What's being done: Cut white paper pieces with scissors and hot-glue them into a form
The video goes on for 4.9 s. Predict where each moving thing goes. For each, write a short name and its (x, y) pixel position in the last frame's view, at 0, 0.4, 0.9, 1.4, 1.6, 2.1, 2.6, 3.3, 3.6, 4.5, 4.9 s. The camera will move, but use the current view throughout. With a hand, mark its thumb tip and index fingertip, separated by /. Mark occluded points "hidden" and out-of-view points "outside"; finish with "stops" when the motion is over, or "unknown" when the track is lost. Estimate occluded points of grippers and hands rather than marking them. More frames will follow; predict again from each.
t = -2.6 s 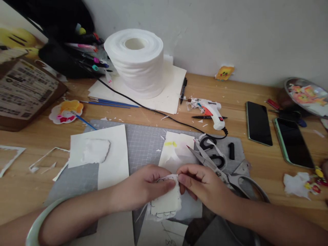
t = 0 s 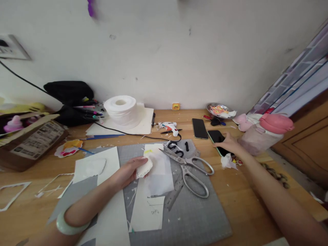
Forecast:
left hand: (151, 159)/(151, 164) (152, 155)/(150, 161) (152, 153)/(150, 161) (153, 155)/(151, 159) (153, 155)/(151, 160) (153, 154)/(153, 158) stops

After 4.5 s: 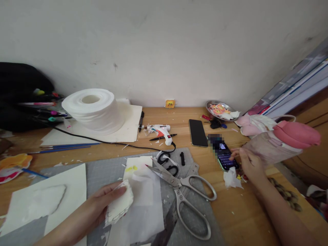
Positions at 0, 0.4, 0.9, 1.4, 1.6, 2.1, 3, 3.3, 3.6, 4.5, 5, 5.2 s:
right hand: (239, 150)/(232, 158) (239, 153)/(233, 157) (235, 152)/(231, 152) (234, 152)/(230, 151) (234, 152)/(230, 151) (234, 152)/(232, 153) (233, 154)/(229, 156) (233, 154)/(228, 155) (231, 154)/(224, 155) (231, 154)/(226, 154) (228, 155)/(223, 155) (235, 155)/(232, 157)

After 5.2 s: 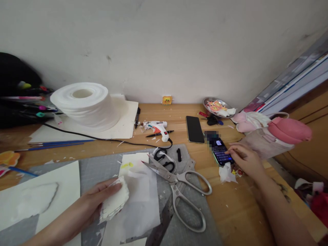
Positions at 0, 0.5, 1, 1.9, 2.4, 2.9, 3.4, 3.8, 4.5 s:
small white padded paper piece with black markings: (115, 200) (115, 199) (115, 199) (115, 200) (113, 201) (128, 195) (140, 189) (147, 195) (127, 179)
thin metal craft blade: (240, 154) (245, 156) hidden hidden hidden (207, 180) hidden hidden hidden
left hand: (128, 183)/(127, 189) (127, 183)/(129, 187) (128, 183)/(131, 185) (129, 185)/(127, 189) (129, 187)/(123, 197) unknown
right hand: (231, 151)/(227, 153) (236, 154)/(234, 157) (231, 149)/(226, 150) (232, 153)/(229, 156) (212, 162)/(208, 168) (200, 177)/(198, 182) (195, 191)/(182, 196) (159, 200)/(162, 210) (156, 138)/(168, 144)

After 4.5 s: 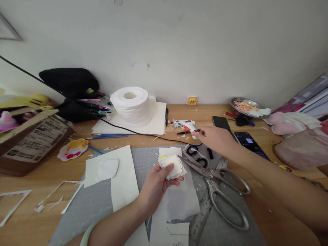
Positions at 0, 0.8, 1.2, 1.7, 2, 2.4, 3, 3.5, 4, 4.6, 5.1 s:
small white padded paper piece with black markings: (172, 167) (164, 158) (164, 159) stops
white hot glue gun: (187, 126) (209, 126) (205, 139) (200, 147) (202, 147) (200, 148) (199, 148) (199, 148) (199, 149) (200, 152) (204, 136)
left hand: (175, 164)/(178, 163) (169, 154)/(168, 157) (170, 156)/(169, 158) (170, 155)/(169, 161) (170, 155)/(170, 159) (170, 155)/(169, 159) (170, 156)/(168, 160) (169, 156)/(171, 158) (169, 156)/(168, 160) stops
right hand: (192, 134)/(201, 141) (207, 140)/(206, 133) (199, 151)/(204, 141) (200, 151)/(200, 144) (201, 152)/(201, 145) (201, 151)/(199, 144) (202, 151)/(199, 145) (202, 152)/(199, 145) (202, 154)/(199, 147) (203, 155)/(199, 146) (203, 147)/(204, 138)

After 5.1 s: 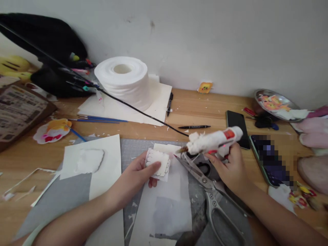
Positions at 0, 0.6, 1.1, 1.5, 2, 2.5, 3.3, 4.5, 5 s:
white hot glue gun: (215, 141) (195, 116) stops
thin metal craft blade: hidden hidden outside (313, 175) (327, 177) (323, 176) outside outside (327, 186)
left hand: (164, 161)/(162, 166) (166, 165)/(158, 175) (169, 165)/(159, 183) (169, 163)/(160, 182) (168, 166)/(158, 181) (166, 167)/(155, 181) (167, 166)/(159, 175) (166, 166)/(158, 180) (167, 166)/(159, 182)
right hand: (209, 152)/(213, 141) (226, 141)/(219, 136) (322, 169)/(300, 169) (302, 165)/(285, 165) (317, 166)/(297, 167) (313, 167)/(294, 167) (323, 169)/(302, 170) (314, 175)/(310, 186) (309, 176)/(302, 183)

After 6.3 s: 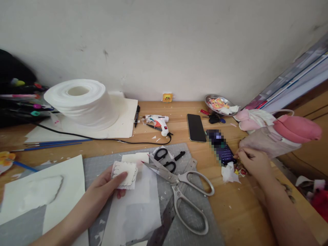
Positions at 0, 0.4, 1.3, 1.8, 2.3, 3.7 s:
small white padded paper piece with black markings: (125, 175) (124, 175) (125, 178) (122, 179) (126, 181) (126, 183)
thin metal craft blade: (248, 154) (248, 154) (233, 160) (186, 161) (140, 163) (139, 164)
left hand: (130, 172)/(123, 188) (130, 171)/(124, 185) (131, 173)/(127, 181) (128, 174)/(130, 175) (129, 176)/(133, 177) (129, 179)/(133, 180)
right hand: (239, 152)/(237, 158) (239, 150)/(236, 155) (216, 155)/(212, 160) (140, 173)/(135, 174) (137, 177)/(136, 183) (136, 181)/(138, 186)

